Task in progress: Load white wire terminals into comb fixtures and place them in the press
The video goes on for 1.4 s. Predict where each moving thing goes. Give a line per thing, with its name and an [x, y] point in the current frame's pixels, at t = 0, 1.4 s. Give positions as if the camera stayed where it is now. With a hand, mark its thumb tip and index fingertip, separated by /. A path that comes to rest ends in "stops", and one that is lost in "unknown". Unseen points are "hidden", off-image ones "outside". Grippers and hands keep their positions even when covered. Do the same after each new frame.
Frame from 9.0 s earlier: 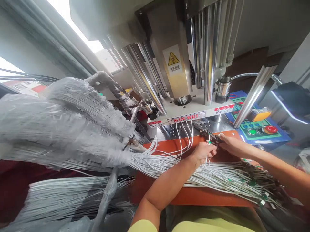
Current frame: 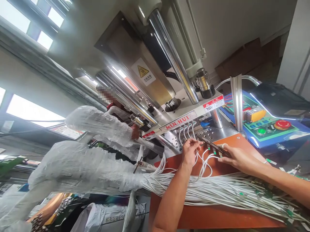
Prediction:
bunch of white wires with green terminals: [204, 160] [211, 163]
left hand: [200, 141]/[196, 141] [210, 149]/[207, 142]
right hand: [219, 158]/[224, 156] [227, 160]/[228, 157]

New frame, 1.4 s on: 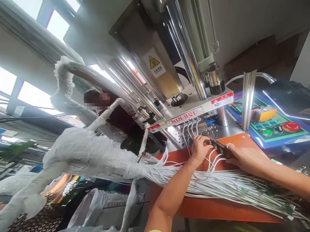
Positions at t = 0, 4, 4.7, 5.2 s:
bunch of white wires with molded ends: [190, 131] [153, 146] [162, 158] [162, 158]
left hand: [213, 146]/[210, 139] [134, 137]/[130, 141] [213, 149]/[216, 140] [213, 150]/[214, 140]

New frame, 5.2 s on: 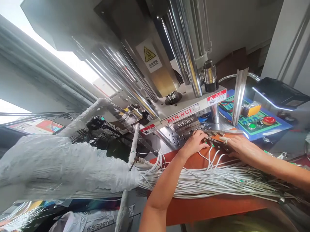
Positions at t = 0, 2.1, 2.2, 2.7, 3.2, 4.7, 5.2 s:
metal comb fixture: [216, 142] hidden hidden hidden hidden [182, 126] [182, 127]
bunch of white wires with green terminals: [212, 157] [186, 135] [186, 135] [186, 136] [187, 136] [187, 140] [187, 140]
left hand: [210, 146]/[210, 137] [181, 124]/[177, 121] unknown

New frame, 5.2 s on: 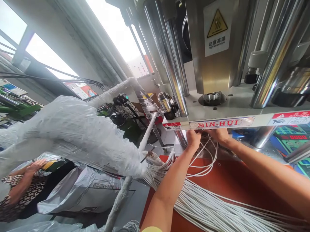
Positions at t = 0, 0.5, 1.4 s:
right hand: [203, 127]/[206, 125] [208, 134]/[206, 134] [212, 133]/[211, 131]

